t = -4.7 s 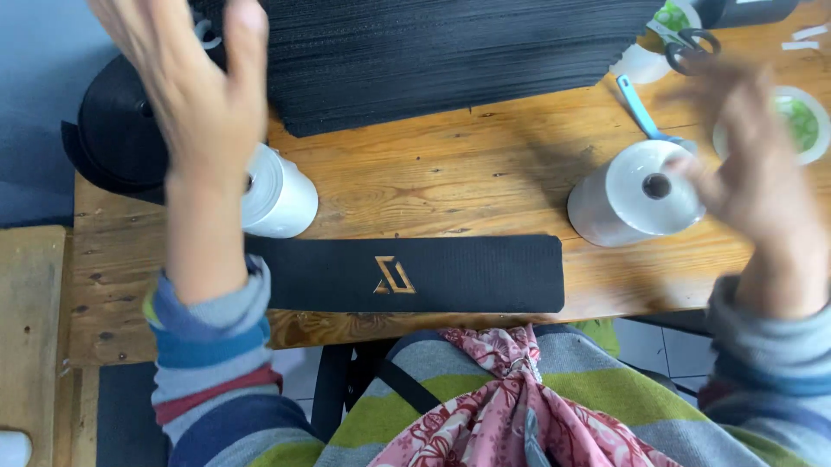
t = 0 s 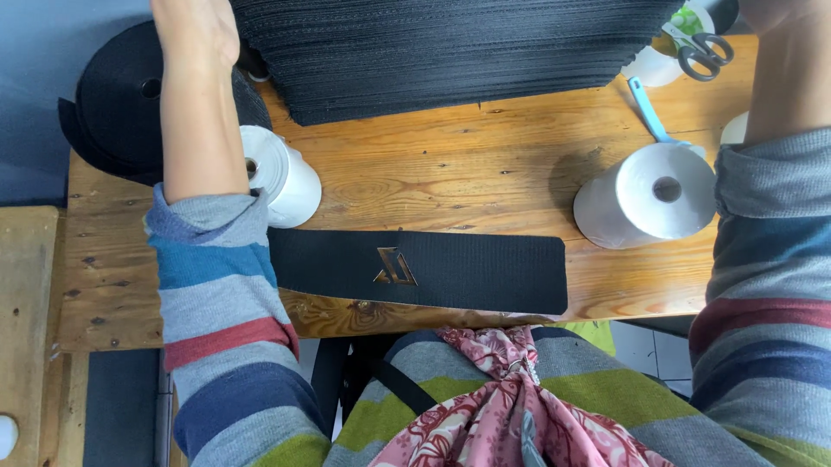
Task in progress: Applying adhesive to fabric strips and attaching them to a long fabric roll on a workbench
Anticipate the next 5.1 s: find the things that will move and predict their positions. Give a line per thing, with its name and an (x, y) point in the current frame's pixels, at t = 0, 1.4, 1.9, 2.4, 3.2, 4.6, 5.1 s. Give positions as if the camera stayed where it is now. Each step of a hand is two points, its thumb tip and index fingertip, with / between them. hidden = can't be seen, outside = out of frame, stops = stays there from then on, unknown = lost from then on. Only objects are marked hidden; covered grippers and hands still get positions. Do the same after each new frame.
black fabric strip with gold logo: (405, 269) (405, 269) (405, 269) (405, 269) (403, 265) (418, 235) (420, 232)
white plastic film roll: (647, 196) (647, 196) (647, 196) (647, 196) (639, 175) hidden hidden

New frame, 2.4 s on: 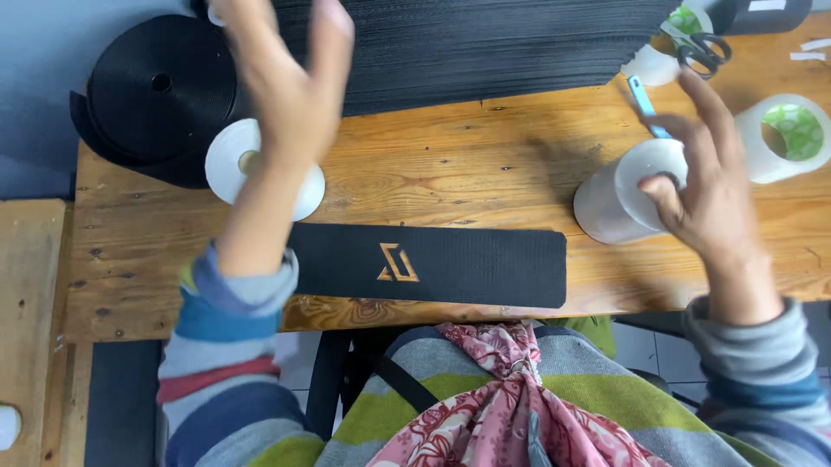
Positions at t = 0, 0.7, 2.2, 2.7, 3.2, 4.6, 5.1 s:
black fabric strip with gold logo: (408, 263) (400, 268) (415, 238) stops
right hand: (647, 187)/(650, 114) (629, 205)/(682, 168) unknown

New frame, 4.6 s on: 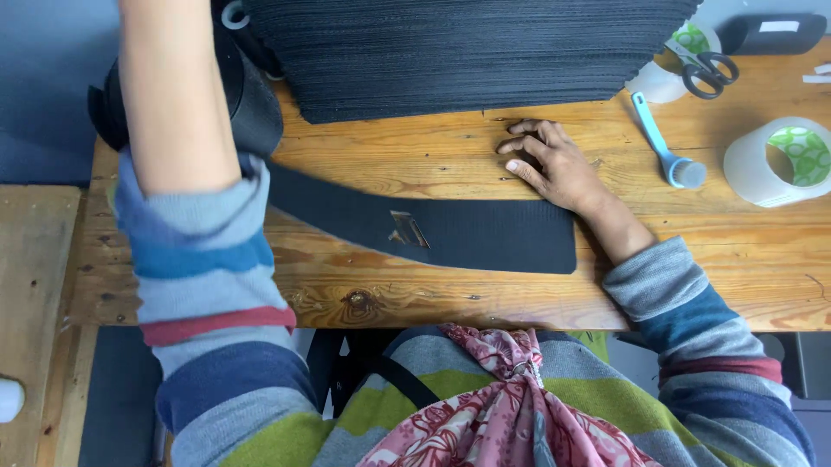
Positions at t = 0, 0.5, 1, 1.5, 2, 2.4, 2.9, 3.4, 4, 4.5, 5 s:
black fabric strip with gold logo: (418, 231) (418, 231) (419, 196) (460, 184) (449, 183) (459, 180) (463, 205) (459, 226) (430, 246) stops
large black fabric roll: (247, 104) (247, 104) (247, 104) (247, 104) (247, 104) (212, 97) (235, 87) (227, 82) (216, 68) (215, 74) (209, 60)
light blue brush: (663, 147) (663, 147) (663, 147) (663, 147) (663, 147) (663, 147) (663, 147) (663, 147) (663, 147) (663, 147) (642, 121)
right hand: (507, 165)/(504, 150) (505, 164)/(504, 148) (491, 227)/(467, 187) (551, 181)/(527, 154) (505, 188)/(504, 157) (506, 192)/(505, 158) (511, 208)/(506, 176) (504, 204)/(505, 179) (489, 115)/(480, 99) (511, 140)/(524, 128) (624, 128)/(645, 107)

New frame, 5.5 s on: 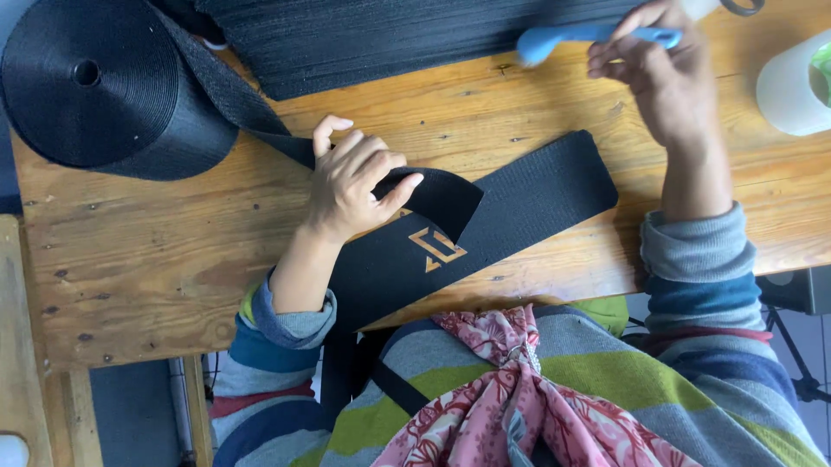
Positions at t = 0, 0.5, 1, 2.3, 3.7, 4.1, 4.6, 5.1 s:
large black fabric roll: (114, 88) (112, 95) (117, 93) (99, 85) (94, 100) (94, 99) (91, 100) (103, 97)
light blue brush: (591, 35) (624, 62) (712, 56) (707, 34) hidden (704, 17) (703, 196) (646, 86)
right hand: (621, 39)/(621, 34) (656, 66)/(652, 82) (771, 63)/(731, 90) (741, 38)/(731, 31) unknown

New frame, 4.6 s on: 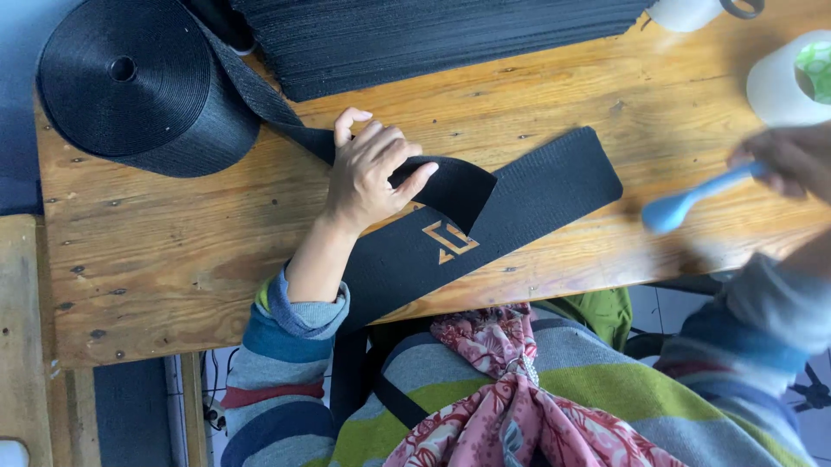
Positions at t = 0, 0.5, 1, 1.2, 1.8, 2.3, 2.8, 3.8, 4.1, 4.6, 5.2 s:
black fabric strip with gold logo: (456, 237) (456, 237) (456, 237) (456, 237) (456, 237) (471, 234) (476, 249) (416, 154) (440, 134) (459, 120) (466, 119)
large black fabric roll: (143, 86) (154, 82) (149, 85) (147, 81) (147, 114) (177, 148) (172, 146) (159, 114) (158, 113) (155, 105) (165, 133)
light blue brush: (701, 193) (645, 87) (674, 37) (680, 61) (705, 77) (724, 113) stops
left hand: (436, 158)/(414, 158) (437, 154)/(414, 156) (435, 155)/(412, 156) (435, 156)/(412, 158) (451, 136)/(425, 138) (471, 99)/(445, 106) (461, 86)/(440, 95) (521, 113)/(510, 123) (498, 120)/(493, 84) (230, 127)/(202, 74) (240, 162)/(202, 121)
right hand: (757, 133)/(747, 158) (690, 91)/(686, 96) (697, 65)/(678, 73) (715, 115)/(703, 108) (718, 78)/(736, 83) (534, 220)/(533, 158) (538, 200)/(555, 163) (550, 124)/(578, 123) (564, 125)/(592, 101) (569, 119)/(607, 119) (577, 109)/(624, 113)

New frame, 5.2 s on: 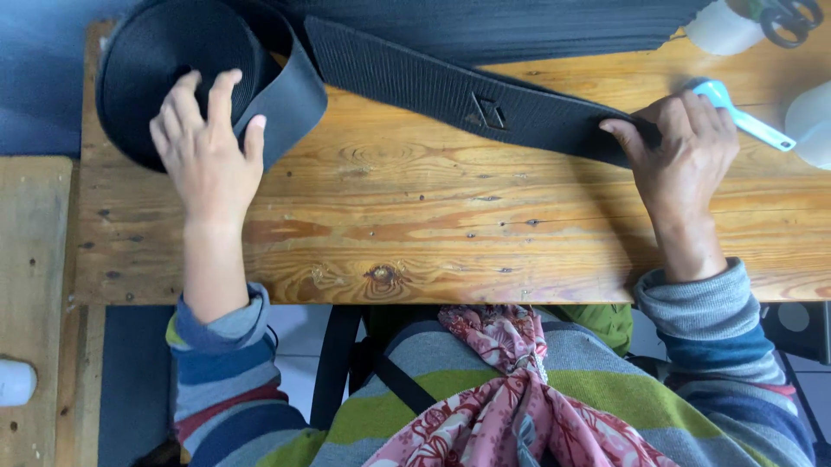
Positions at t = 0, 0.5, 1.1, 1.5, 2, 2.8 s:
black fabric strip with gold logo: (484, 109) (501, 102) (513, 114) (505, 115) (486, 81) (509, 71)
large black fabric roll: (197, 84) (188, 93) (151, 112) (164, 118) (175, 96) (179, 89)
left hand: (264, 124)/(233, 79) (282, 118)/(235, 63) (306, 94)/(239, 43) (442, 90)/(432, 36) (399, 72)/(393, 69) (378, 69)/(364, 68)
right hand: (600, 116)/(648, 125) (622, 110)/(678, 117) (634, 120)/(688, 117) (636, 126)/(686, 121) (620, 101)/(654, 89) (651, 90)/(667, 90)

